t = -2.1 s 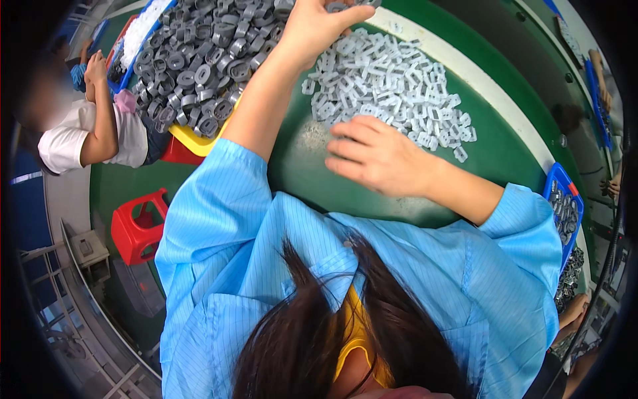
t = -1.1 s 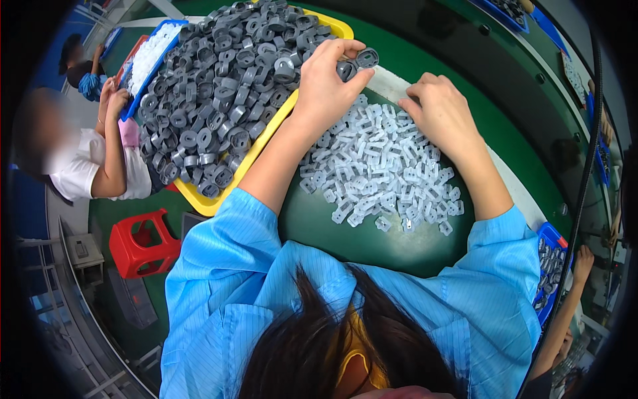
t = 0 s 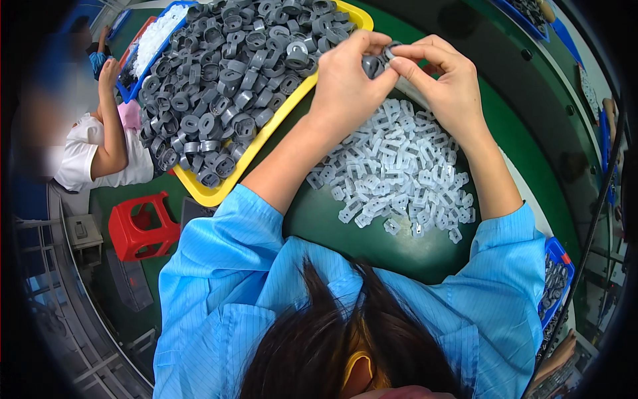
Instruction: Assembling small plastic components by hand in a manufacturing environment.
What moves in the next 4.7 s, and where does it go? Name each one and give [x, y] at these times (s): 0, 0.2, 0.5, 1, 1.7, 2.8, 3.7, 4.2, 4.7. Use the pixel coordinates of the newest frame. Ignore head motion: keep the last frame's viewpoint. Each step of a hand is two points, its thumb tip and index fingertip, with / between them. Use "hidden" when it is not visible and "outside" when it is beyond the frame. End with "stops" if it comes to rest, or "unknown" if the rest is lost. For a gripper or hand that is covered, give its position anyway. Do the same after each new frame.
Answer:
gray plastic ring housing: [393, 52] [395, 49] [392, 53] [406, 64] [451, 51] hidden hidden hidden hidden
gray plastic ring housing: hidden hidden hidden hidden hidden [393, 73] [406, 57] [399, 64] [410, 75]
translucent white plastic clip: [391, 54] [393, 51] [392, 55] [405, 64] [450, 50] hidden hidden hidden hidden
translucent white plastic clip: hidden hidden hidden hidden hidden [403, 60] [409, 56] [400, 62] [410, 74]
right hand: [395, 64]/[397, 57] [399, 61]/[399, 53] [404, 57]/[404, 56] [410, 60]/[403, 57] [447, 52]/[448, 44] [412, 65]/[405, 57] [415, 64]/[414, 55] [404, 66]/[404, 59] [417, 68]/[404, 63]

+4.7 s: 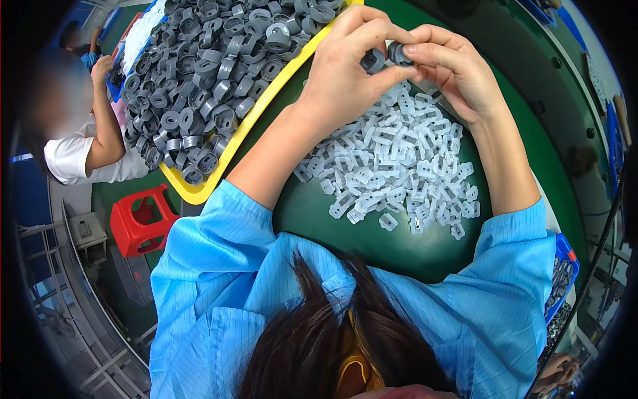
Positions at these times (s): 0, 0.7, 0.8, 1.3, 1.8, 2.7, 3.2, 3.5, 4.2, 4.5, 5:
gray plastic ring housing: [400, 53] [389, 40] [395, 45] [399, 60] [390, 55] [460, 43] [519, 99] stops
gray plastic ring housing: hidden hidden hidden hidden hidden [375, 41] [384, 42] [389, 33] [393, 41] [401, 41] [405, 50]
gray plastic ring housing: hidden hidden hidden hidden hidden hidden [369, 40] [375, 34] [378, 44] [379, 44] [383, 49]
translucent white plastic clip: [402, 53] [392, 40] [395, 44] [388, 55] [395, 53] hidden hidden hidden hidden hidden hidden
left hand: [406, 69]/[408, 38] [399, 58]/[389, 24] [403, 58]/[398, 24] [404, 76]/[409, 44] [408, 68]/[399, 37] [386, 57]/[374, 23] [391, 57]/[388, 30] [396, 47]/[394, 23] [393, 58]/[391, 24] [397, 62]/[395, 30] [401, 65]/[405, 34]
right hand: [410, 46]/[395, 41] [401, 41]/[396, 31] [403, 41]/[397, 38] [403, 62]/[404, 54] [405, 44]/[395, 39] [453, 42]/[454, 30] [427, 87]/[438, 82] [414, 38]/[404, 29] [407, 43]/[404, 38] [410, 43]/[414, 43] [409, 44]/[405, 43]

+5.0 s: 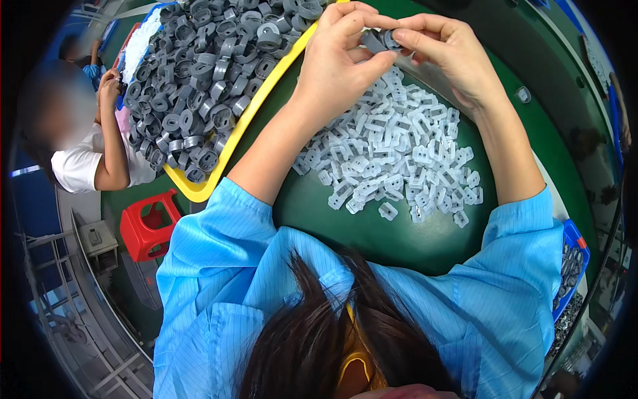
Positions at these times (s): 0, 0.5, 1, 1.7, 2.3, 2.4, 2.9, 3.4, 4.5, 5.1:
gray plastic ring housing: [393, 40] [399, 43] [457, 29] hidden hidden hidden hidden hidden hidden hidden
gray plastic ring housing: [372, 41] [380, 44] [368, 31] [373, 41] [390, 30] [392, 30] [390, 27] [406, 37] [412, 44] [457, 28]
translucent white plastic clip: hidden hidden hidden [391, 43] [399, 30] [394, 29] [387, 28] [406, 38] [415, 44] hidden
left hand: [390, 55]/[392, 24] [391, 58]/[399, 32] [380, 46]/[370, 19] [393, 54]/[385, 33] [381, 38]/[378, 10] [371, 28]/[383, 9] [370, 22]/[386, 8] [392, 42]/[395, 17] [412, 63]/[417, 31] [266, 48]/[292, 17]
right hand: [395, 33]/[393, 33] [404, 52]/[406, 42] [452, 27]/[454, 18] [400, 44]/[402, 46] [405, 26]/[397, 32] [403, 21]/[400, 28] [400, 25]/[396, 28] [408, 32]/[400, 30] [423, 47]/[406, 26] [459, 24]/[463, 6]

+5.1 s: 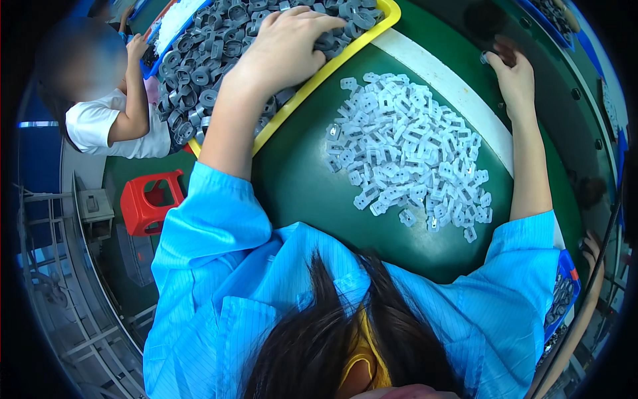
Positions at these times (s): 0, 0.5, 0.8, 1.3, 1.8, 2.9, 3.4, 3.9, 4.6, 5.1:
gray plastic ring housing: [485, 58] [508, 80] [525, 99] [560, 153] stops
gray plastic ring housing: hidden [406, 20] [399, 40] [413, 46] [406, 39] [433, 52] [429, 54] [436, 64] [429, 53] [444, 80]
translucent white plastic clip: hidden hidden hidden [431, 81] [428, 87] [431, 51] [425, 55] [435, 65] [430, 56] [442, 81]
left hand: [314, 46]/[343, 22] [393, 26]/[396, 7] [405, 50]/[407, 30] [412, 48]/[420, 40] [403, 34]/[408, 25] [433, 69]/[427, 44] [425, 67]/[426, 41] [430, 75]/[442, 49] [432, 68]/[425, 42] [435, 91]/[448, 67]
right hand: [488, 55]/[494, 39] [444, 69]/[439, 64] [439, 96]/[440, 93] [434, 94]/[438, 85] [432, 85]/[430, 80] [436, 55]/[431, 56] [432, 55]/[436, 46] [445, 63]/[439, 62] [435, 59]/[438, 57] [447, 78]/[441, 71]

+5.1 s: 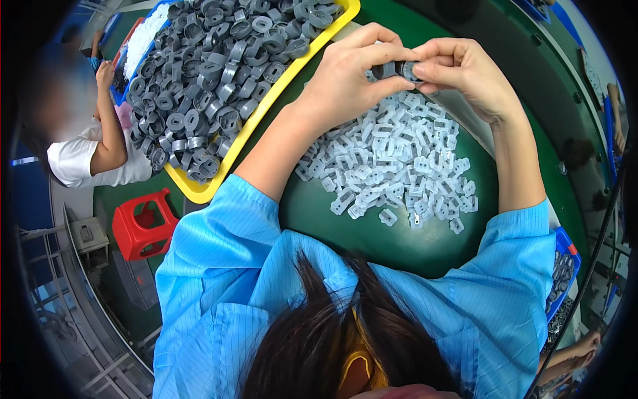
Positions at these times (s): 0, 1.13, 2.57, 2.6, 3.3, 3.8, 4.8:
gray plastic ring housing: [411, 71] [413, 31] [504, 86] stops
gray plastic ring housing: hidden [386, 36] [401, 48] [404, 51] [420, 33] [459, 57] [540, 134]
gray plastic ring housing: hidden [371, 35] [383, 47] [386, 49] [380, 33] [354, 19] [395, 51]
left hand: [404, 83]/[415, 56] [401, 51]/[402, 9] [393, 63]/[398, 35] [395, 64]/[402, 36] [390, 52]/[389, 17] [365, 33]/[354, 9] [404, 68]/[399, 38]
right hand: [415, 67]/[408, 60] [414, 29]/[415, 24] [402, 50]/[399, 47] [405, 49]/[400, 45] [423, 31]/[421, 28] [428, 32]/[425, 22] [400, 58]/[406, 43]

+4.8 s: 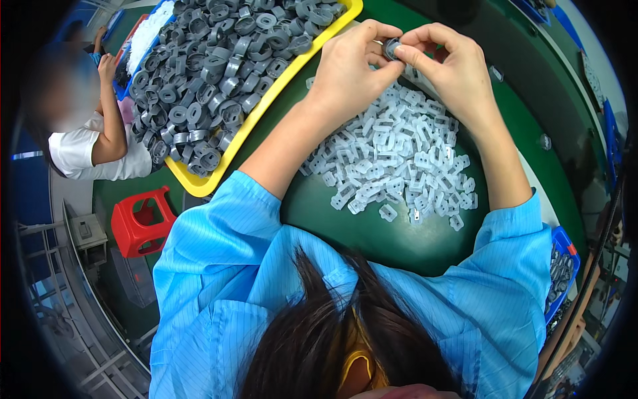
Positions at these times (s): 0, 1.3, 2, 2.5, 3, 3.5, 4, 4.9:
gray plastic ring housing: [393, 49] [401, 61] [424, 59] hidden hidden hidden hidden hidden
gray plastic ring housing: hidden hidden hidden [325, 17] [385, 43] [386, 45] [390, 49] [422, 38]
translucent white plastic clip: hidden hidden hidden hidden [415, 65] [410, 37] [392, 49] [423, 37]
left hand: [401, 66]/[397, 36] [399, 75]/[407, 49] [400, 69]/[401, 42] [317, 27]/[330, 10] [384, 54]/[388, 30] [394, 61]/[388, 29] [395, 64]/[397, 15] [415, 59]/outside
right hand: [397, 55]/[404, 41] [408, 61]/[397, 50] [422, 55]/[416, 45] [438, 44]/[436, 35] [417, 74]/[417, 71] [417, 39]/[411, 38] [397, 49]/[400, 48] [425, 33]/[416, 26]

